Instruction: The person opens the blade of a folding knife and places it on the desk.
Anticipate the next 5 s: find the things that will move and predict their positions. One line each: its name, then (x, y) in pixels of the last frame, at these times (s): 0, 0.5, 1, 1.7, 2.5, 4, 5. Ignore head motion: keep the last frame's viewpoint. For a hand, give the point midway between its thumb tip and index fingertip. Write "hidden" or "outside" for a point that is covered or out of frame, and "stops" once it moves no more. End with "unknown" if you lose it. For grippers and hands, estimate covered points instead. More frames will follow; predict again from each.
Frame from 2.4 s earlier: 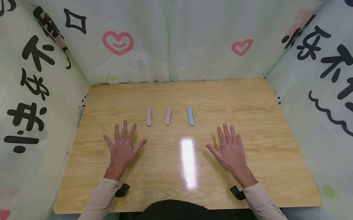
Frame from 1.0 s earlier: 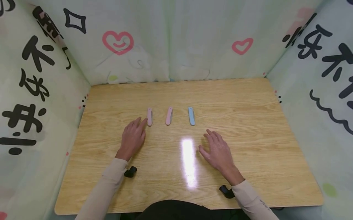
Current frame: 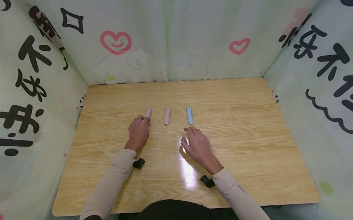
pink folding knife: (148, 114) (147, 115) (151, 120) (159, 128) (169, 139) stops
left hand: (155, 121) (151, 117) (152, 115) (160, 117) (174, 125) stops
right hand: (189, 134) (187, 136) (185, 136) (179, 133) (176, 132) (180, 131) (180, 131)

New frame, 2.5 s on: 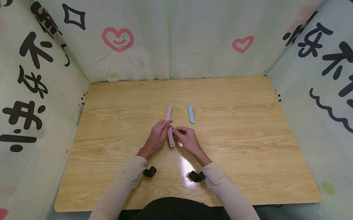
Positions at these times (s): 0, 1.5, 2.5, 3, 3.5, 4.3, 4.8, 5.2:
pink folding knife: (171, 137) (171, 137) (170, 138) (171, 136) (169, 134) (167, 131) (167, 130) (165, 129)
left hand: (176, 123) (176, 123) (176, 124) (175, 122) (172, 121) (168, 119) (166, 117) (163, 117)
right hand: (178, 130) (181, 129) (182, 129) (185, 128) (187, 129) (189, 130) (191, 130) (190, 133)

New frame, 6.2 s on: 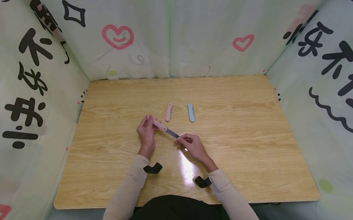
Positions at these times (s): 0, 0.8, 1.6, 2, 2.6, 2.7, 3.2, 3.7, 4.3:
pink folding knife: (160, 126) (166, 130) (166, 136) (163, 131) (156, 120) (156, 119) (157, 114) (152, 111) (152, 110)
left hand: (156, 115) (166, 130) (168, 138) (166, 135) (163, 127) (162, 126) (160, 121) (157, 115) (156, 115)
right hand: (183, 139) (192, 130) (189, 128) (189, 131) stops

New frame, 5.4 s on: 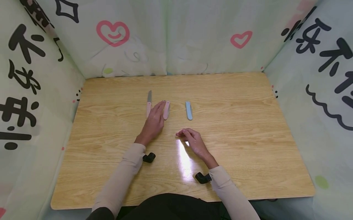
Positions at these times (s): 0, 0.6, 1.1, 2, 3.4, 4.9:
pink folding knife: (167, 110) (167, 106) (168, 109) (168, 115) (172, 118) (179, 127)
left hand: (169, 108) (175, 114) (176, 119) (172, 115) (176, 116) (185, 123)
right hand: (185, 131) (185, 132) (185, 133) (184, 134) (182, 125) (188, 121)

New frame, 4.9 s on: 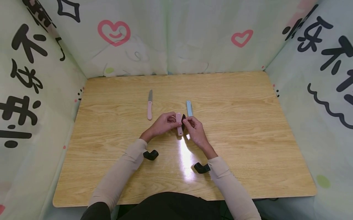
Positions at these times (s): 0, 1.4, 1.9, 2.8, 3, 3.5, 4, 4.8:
pink folding knife: (179, 126) (173, 124) (174, 125) (174, 126) (175, 125) (174, 124) (173, 117) (171, 109)
left hand: (185, 122) (179, 123) (177, 125) (177, 126) (179, 126) (178, 124) (177, 120) (175, 112)
right hand: (188, 121) (193, 120) (195, 118) (197, 116) (196, 116) (195, 116) (198, 117) (198, 120)

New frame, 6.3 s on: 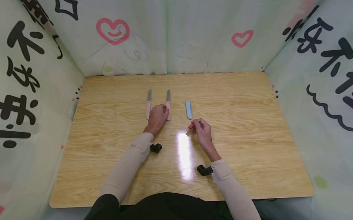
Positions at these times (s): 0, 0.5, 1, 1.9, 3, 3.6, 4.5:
blue folding knife: (189, 109) (189, 109) (189, 109) (189, 109) (190, 113) (188, 115) (183, 119)
left hand: (173, 109) (172, 109) (175, 109) (192, 113) (190, 111) (190, 113) (189, 118)
right hand: (197, 121) (198, 121) (196, 118) (197, 117) (196, 117) (195, 117) (192, 115)

